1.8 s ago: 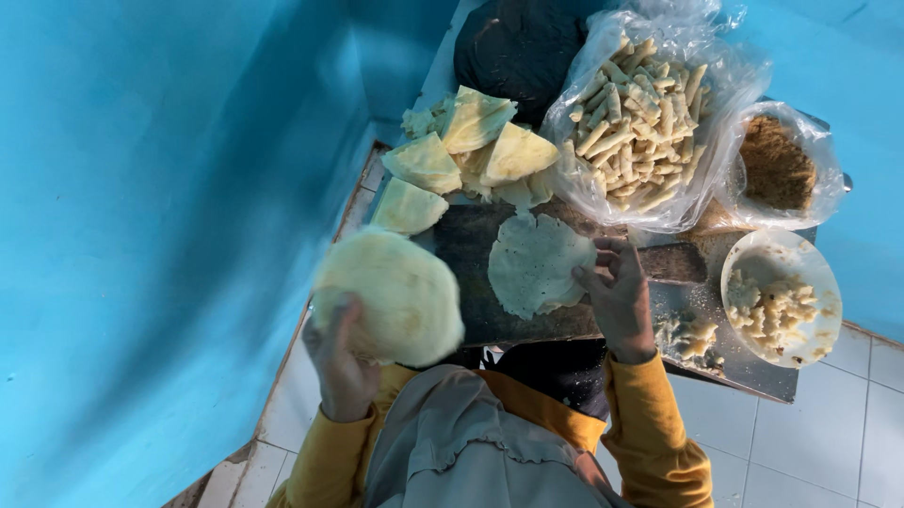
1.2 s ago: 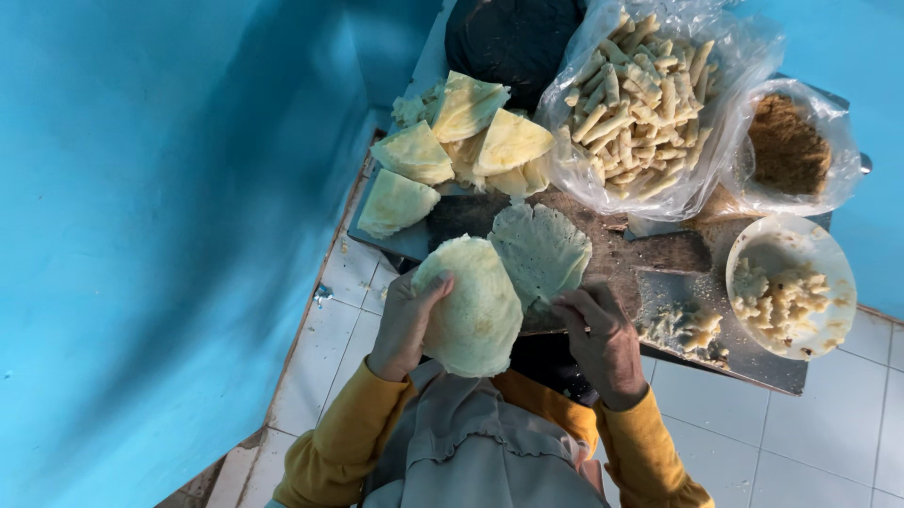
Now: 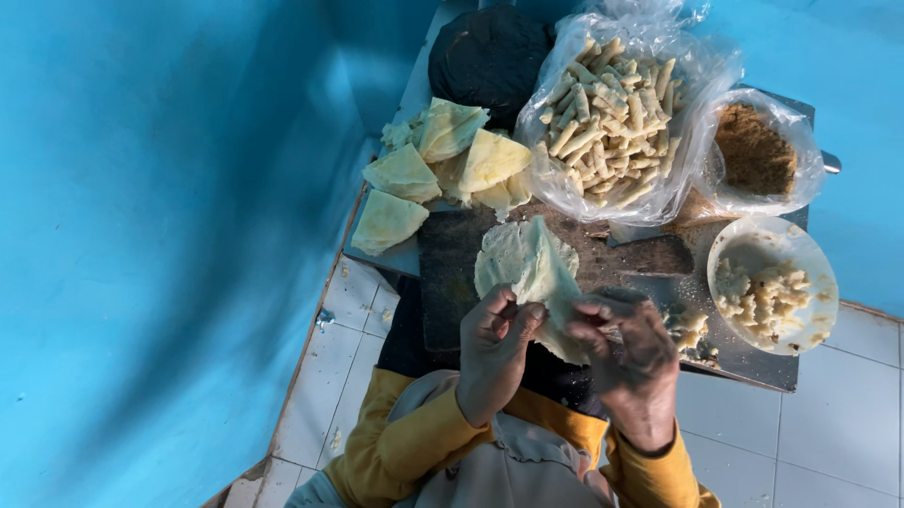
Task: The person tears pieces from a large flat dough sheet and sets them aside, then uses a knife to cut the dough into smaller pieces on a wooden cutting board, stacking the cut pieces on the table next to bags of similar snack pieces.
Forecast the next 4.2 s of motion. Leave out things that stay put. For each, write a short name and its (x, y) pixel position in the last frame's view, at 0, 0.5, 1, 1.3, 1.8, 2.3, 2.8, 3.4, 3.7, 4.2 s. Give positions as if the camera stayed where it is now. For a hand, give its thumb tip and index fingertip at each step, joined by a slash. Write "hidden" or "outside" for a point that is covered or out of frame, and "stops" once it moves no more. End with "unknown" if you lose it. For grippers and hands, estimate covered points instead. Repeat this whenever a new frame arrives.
stack of round pale dough sheets: (548, 286) (552, 280) (550, 287) (553, 288) (545, 296) (542, 301) (524, 304) (452, 277) (528, 234) (649, 213)
thin round dough sheet: hidden hidden hidden hidden (578, 315) (587, 298) (584, 311) (640, 307) (664, 334) (654, 340)
left hand: (538, 310)/(530, 315) (543, 314)/(544, 301) (545, 315)/(542, 294) (543, 317)/(543, 294) (549, 316)/(539, 292) (541, 314)/(533, 286) (513, 305)/(522, 293) (419, 249)/(409, 219) (498, 207)/(491, 180) (645, 193)/(659, 158)
right hand: (576, 322)/(586, 304) (581, 313)/(582, 305) (569, 321)/(575, 308) (583, 318)/(580, 308) (607, 309)/(594, 298) (601, 299)/(605, 295) (614, 294)/(612, 300) (697, 287)/(697, 280) (692, 316)/(686, 312) (680, 333)/(674, 319)

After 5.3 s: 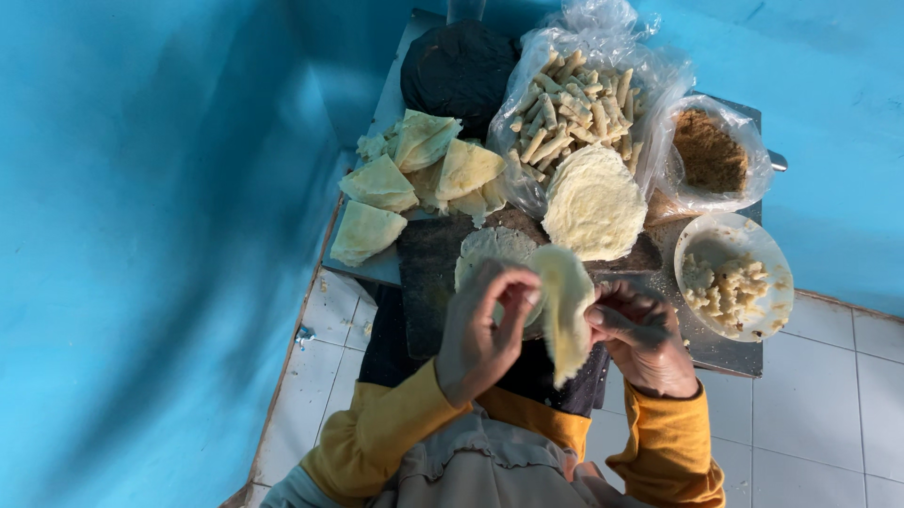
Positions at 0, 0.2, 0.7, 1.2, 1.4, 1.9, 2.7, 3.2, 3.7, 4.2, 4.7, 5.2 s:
thin round dough sheet: hidden hidden hidden hidden hidden hidden (543, 296) (455, 269) (505, 330) (508, 241) (500, 269) (494, 261)
thin round dough sheet: (565, 308) (575, 303) (554, 294) (550, 294) (550, 289) (556, 301) (566, 320) (682, 309) (604, 337) (601, 274) (585, 290) (568, 307)
left hand: (541, 291)/(539, 276) (569, 313)/(556, 298) (558, 307)/(551, 303) (555, 316)/(542, 312) (555, 315)/(542, 309) (548, 310)/(541, 302) (542, 307)/(542, 309) (463, 267)/(462, 271) (533, 326)/(529, 306) (504, 267)/(515, 263) (481, 321)/(496, 309) (549, 312)/(553, 287)
right hand: (599, 316)/(596, 300) (582, 315)/(582, 301) (579, 316)/(572, 310) (570, 325)/(567, 313) (579, 321)/(572, 306) (574, 317)/(586, 306) (573, 314)/(570, 305) (689, 321)/(699, 297) (591, 335)/(573, 304) (567, 266)/(565, 260) (551, 304)/(548, 300) (587, 286)/(572, 266)

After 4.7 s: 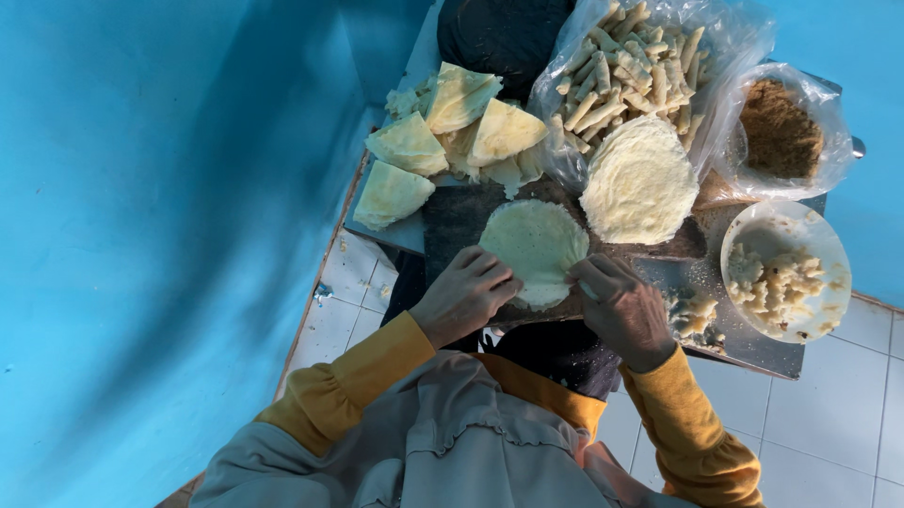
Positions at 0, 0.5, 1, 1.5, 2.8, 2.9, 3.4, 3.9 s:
thin round dough sheet: (617, 275) (597, 291) (589, 289) (585, 296) (578, 289) (574, 291) (564, 258) (533, 238)
left hand: (502, 296)/(518, 286) (576, 295)/(582, 268) (562, 291)/(575, 279) (539, 270)/(533, 288) (508, 244)/(576, 256) (530, 259)/(577, 259) (533, 250)/(537, 249) (496, 258)/(506, 254)
right hand: (577, 285)/(574, 280) (621, 271)/(607, 248) (627, 255)/(620, 257) (646, 258)/(625, 273) (642, 264)/(612, 236) (629, 272)/(610, 247) (622, 260)/(620, 245) (577, 264)/(571, 254)

